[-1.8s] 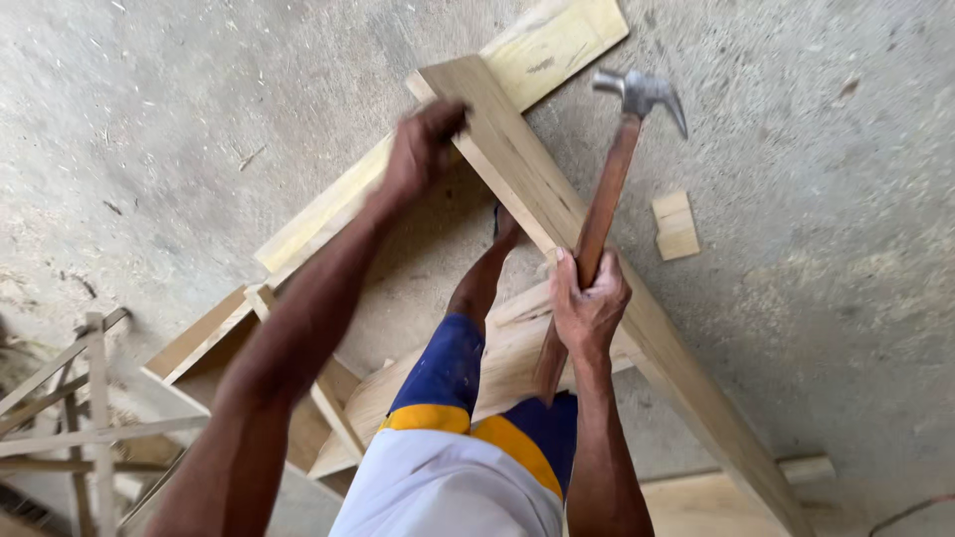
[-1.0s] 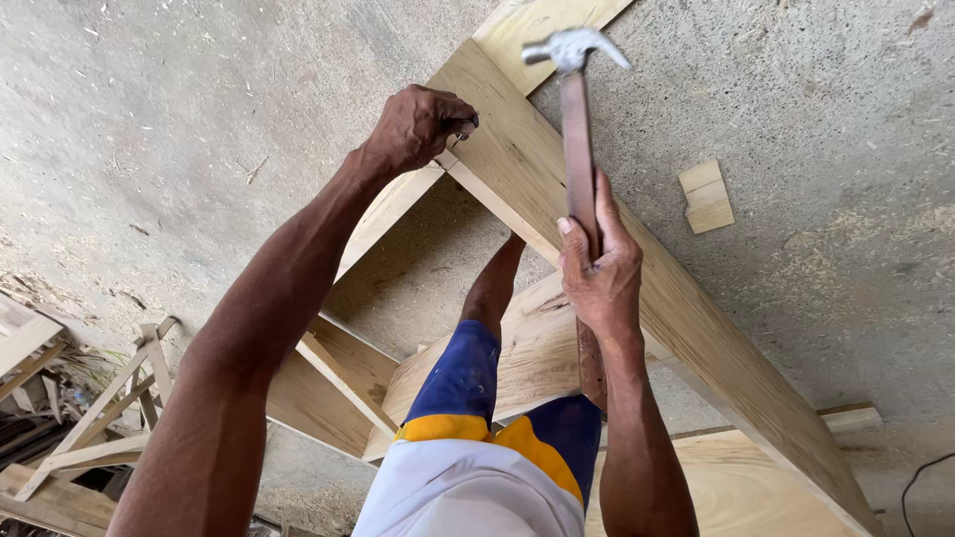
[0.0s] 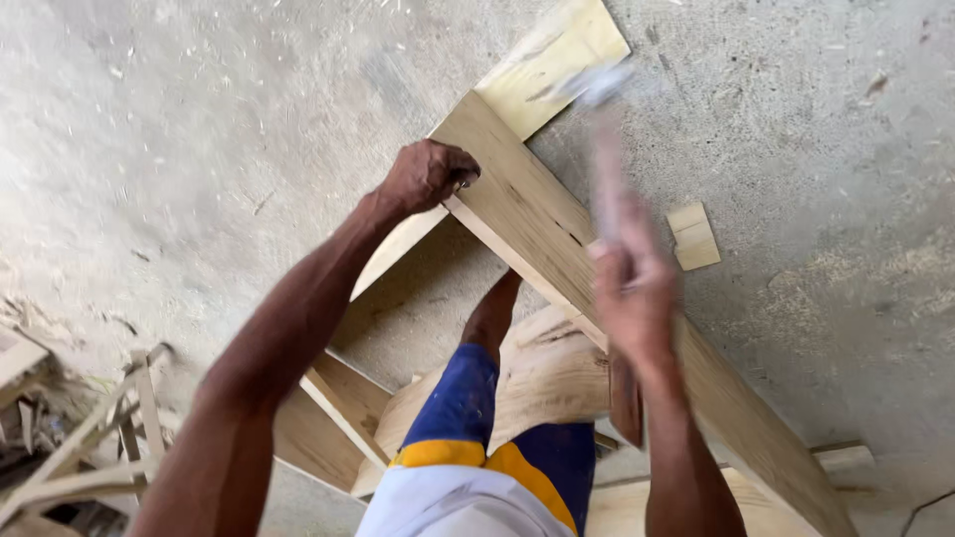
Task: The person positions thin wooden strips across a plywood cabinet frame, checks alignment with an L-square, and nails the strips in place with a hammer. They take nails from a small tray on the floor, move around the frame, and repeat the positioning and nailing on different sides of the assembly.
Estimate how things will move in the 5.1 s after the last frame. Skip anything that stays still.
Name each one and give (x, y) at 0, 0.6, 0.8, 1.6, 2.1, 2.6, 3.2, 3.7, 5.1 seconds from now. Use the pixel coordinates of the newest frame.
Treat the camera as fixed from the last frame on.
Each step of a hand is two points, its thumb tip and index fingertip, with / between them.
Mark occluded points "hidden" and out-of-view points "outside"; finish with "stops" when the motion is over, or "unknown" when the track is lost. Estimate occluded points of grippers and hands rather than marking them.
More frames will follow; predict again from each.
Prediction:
claw hammer with wooden handle: (613, 231) (805, 210) (602, 252) (592, 259) (763, 197) (813, 238) (523, 270) (659, 229) (602, 275)
left hand: (470, 168)/(469, 172) (428, 233)/(410, 179) (430, 241)/(399, 183) (426, 247)/(398, 196) (425, 252)/(400, 205) (423, 237)/(399, 198) (444, 221)/(413, 177) (449, 219)/(419, 177) (430, 217)/(414, 189)
right hand: (597, 244)/(618, 214) (728, 216)/(700, 220) (606, 263)/(611, 234) (597, 269)/(613, 235) (724, 228)/(683, 244) (767, 259)/(783, 234) (550, 280)/(563, 254) (633, 246)/(642, 209) (591, 264)/(607, 231)

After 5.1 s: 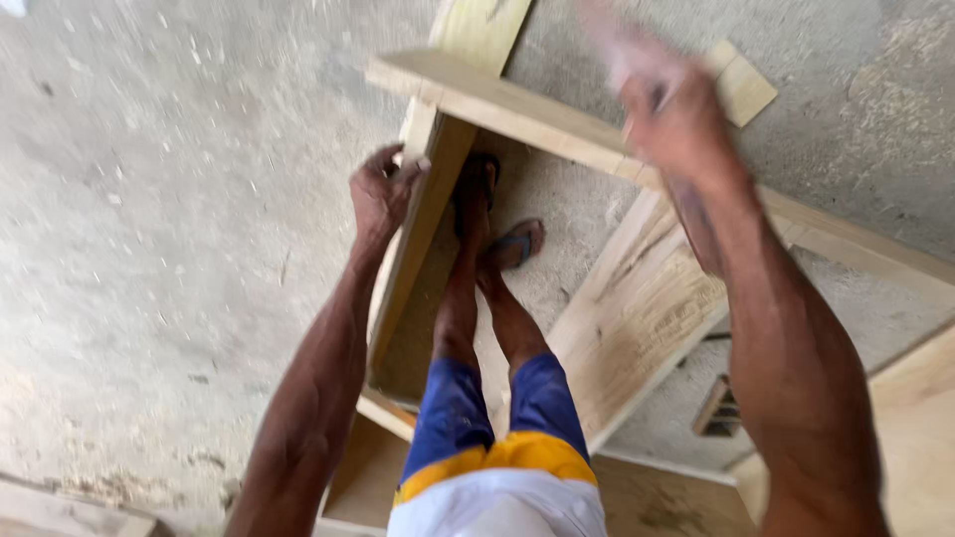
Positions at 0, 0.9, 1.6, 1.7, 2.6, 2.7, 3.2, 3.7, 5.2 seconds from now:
claw hammer with wooden handle: (645, 97) (543, 121) (544, 297) (548, 298) (536, 105) (545, 57) (567, 66) (550, 106) (546, 111)
small steel nail: hidden hidden hidden hidden (481, 217) (478, 181) outside (443, 51) (463, 69)
left hand: (430, 153)/(403, 139) (418, 171)/(398, 159) (511, 345)/(520, 302) (517, 341)/(521, 295) (477, 245)/(478, 225) (465, 225)/(473, 185) (393, 8)/(394, 6) (454, 66)/(455, 74) (461, 76)/(472, 78)
right hand: (626, 89)/(626, 42) (565, 131)/(563, 107) (533, 330)/(529, 325) (536, 335)/(534, 328) (497, 205)/(499, 199) (498, 170)/(501, 162) (567, 94)/(566, 60) (553, 124)/(559, 93) (545, 130)/(552, 90)

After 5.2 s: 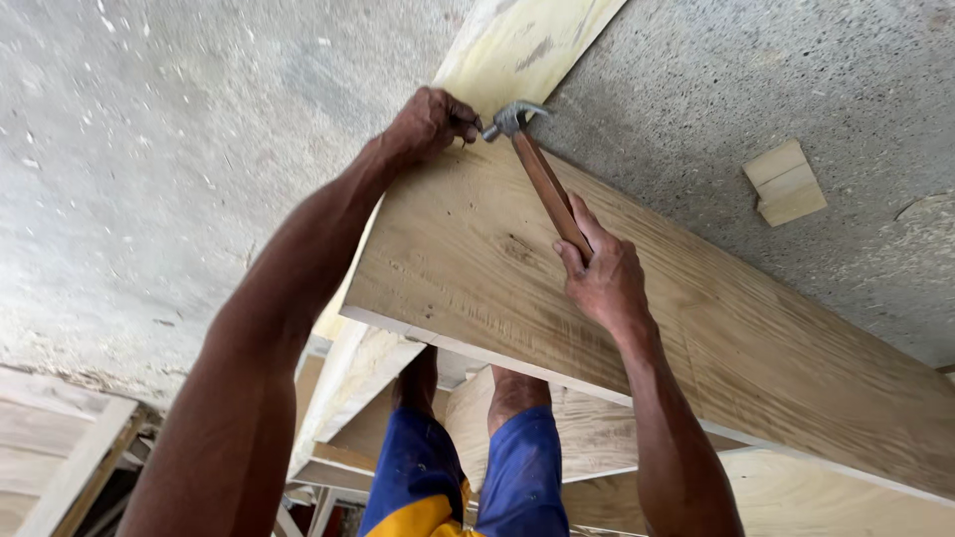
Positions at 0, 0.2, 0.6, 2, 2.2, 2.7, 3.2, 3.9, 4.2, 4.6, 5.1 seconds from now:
claw hammer with wooden handle: (564, 221) (567, 196) (582, 153) (542, 199) (798, 110) (656, 154) (546, 194) (745, 108) (699, 103) (634, 127) (619, 268)
left hand: (471, 121)/(485, 124) (470, 124)/(478, 127) (465, 127)/(467, 138) (394, 218)/(393, 210) (391, 224)/(384, 208) (355, 228)/(336, 182) (363, 216)/(348, 178) (363, 228)/(346, 190) (356, 231)/(343, 183) (357, 224)/(358, 188) (360, 225)/(356, 193)
right hand: (558, 247)/(577, 194) (559, 220)/(581, 168) (575, 187)/(598, 133) (576, 166)/(583, 130) (693, 118)/(695, 115) (635, 132)/(647, 118) (572, 135)/(579, 95) (658, 110)/(663, 116) (666, 73)/(658, 66) (631, 161)/(666, 103) (590, 268)/(588, 222)

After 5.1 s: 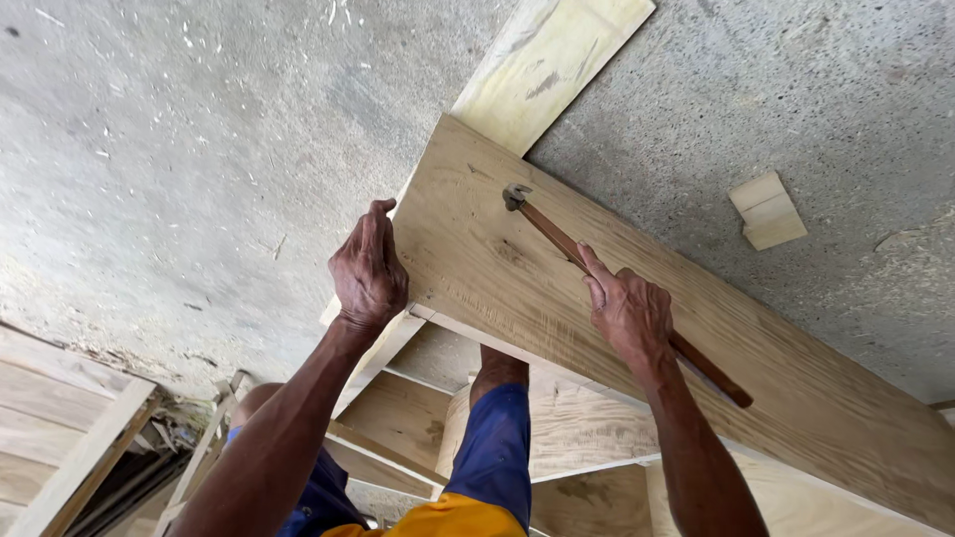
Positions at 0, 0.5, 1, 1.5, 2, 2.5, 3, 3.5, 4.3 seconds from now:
claw hammer with wooden handle: (604, 280) (566, 250) (487, 232) (392, 122) (475, 106) (479, 104) (477, 98) (473, 102) (402, 112)
left hand: (384, 227)/(383, 200) (401, 220)/(398, 205) (520, 192)/(499, 188) (469, 184)/(464, 170) (483, 160)/(487, 136) (505, 155)/(495, 145) (498, 151)/(487, 144) (494, 151)/(487, 146) (465, 161)/(458, 158)
right hand: (580, 279)/(580, 238) (546, 267)/(553, 239) (487, 237)/(486, 266) (510, 194)/(517, 174) (509, 198)/(513, 175) (512, 198)/(515, 170) (503, 193)/(515, 172) (496, 178)/(510, 188) (495, 176)/(503, 182)

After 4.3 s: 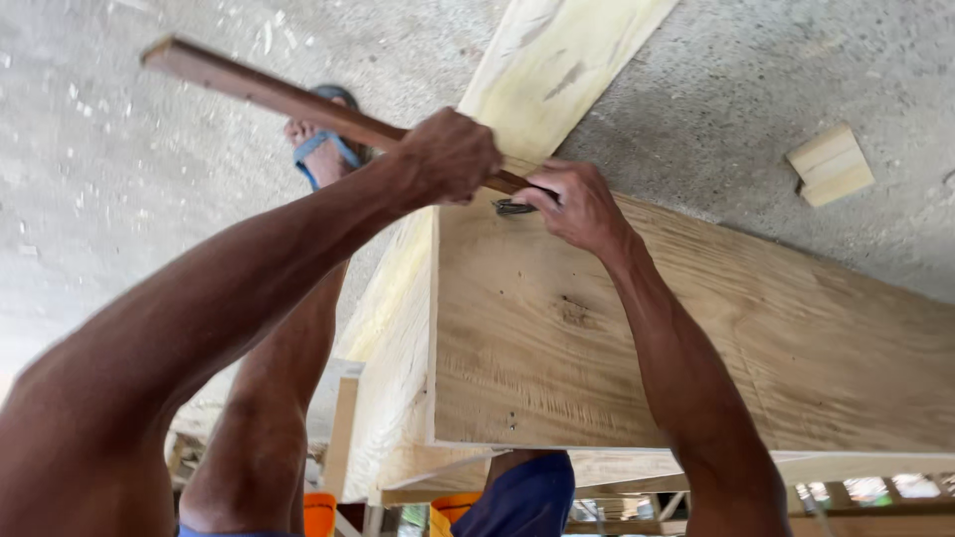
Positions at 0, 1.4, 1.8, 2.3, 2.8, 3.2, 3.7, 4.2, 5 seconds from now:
claw hammer with wooden handle: (380, 134) (375, 254) (379, 240) (640, 167) (777, 164) (667, 173) (765, 174) (591, 276) (581, 261)
left hand: (471, 177)/(460, 175) (466, 196)/(468, 193) (461, 186)/(440, 182) (540, 211)/(512, 227) (435, 259)/(441, 274) (432, 262)/(442, 264) (430, 256)/(439, 269) (432, 264)/(431, 254) (429, 271)/(430, 247)
right hand: (514, 193)/(523, 195) (505, 178)/(496, 171) (499, 172)/(506, 119) (724, 110)/(672, 107) (759, 170)/(784, 105) (645, 230)/(674, 179) (672, 216)/(694, 161) (622, 251)/(619, 208) (586, 261)/(582, 216)

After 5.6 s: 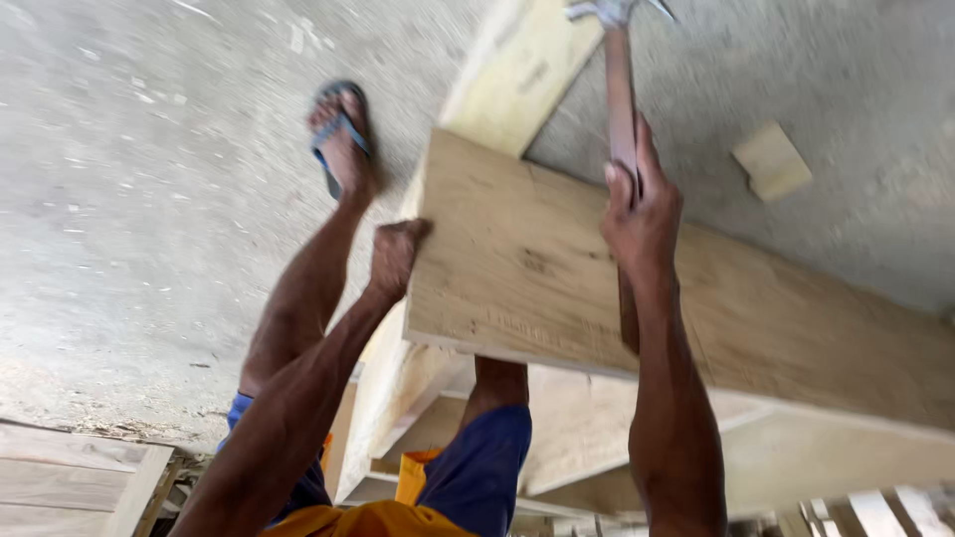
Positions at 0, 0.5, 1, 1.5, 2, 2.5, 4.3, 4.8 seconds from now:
claw hammer with wooden handle: (625, 149) outside (628, 78) (392, 448) (345, 507) (3, 454) (496, 499) hidden
metal L-square with black handle: hidden hidden hidden hidden hidden hidden (688, 358) (666, 333)
left hand: (426, 228)/(424, 238) (404, 197)/(399, 206) (232, 286)/(237, 239) (58, 289)/(64, 252) outside (51, 370)/(66, 316) (663, 358)/(675, 360) (629, 338)/(640, 336)
right hand: (584, 186)/(581, 175) (781, 209)/(791, 202) outside (336, 521)/(290, 432) outside/(315, 473) (65, 443)/(55, 431) (503, 480)/(503, 481) unknown

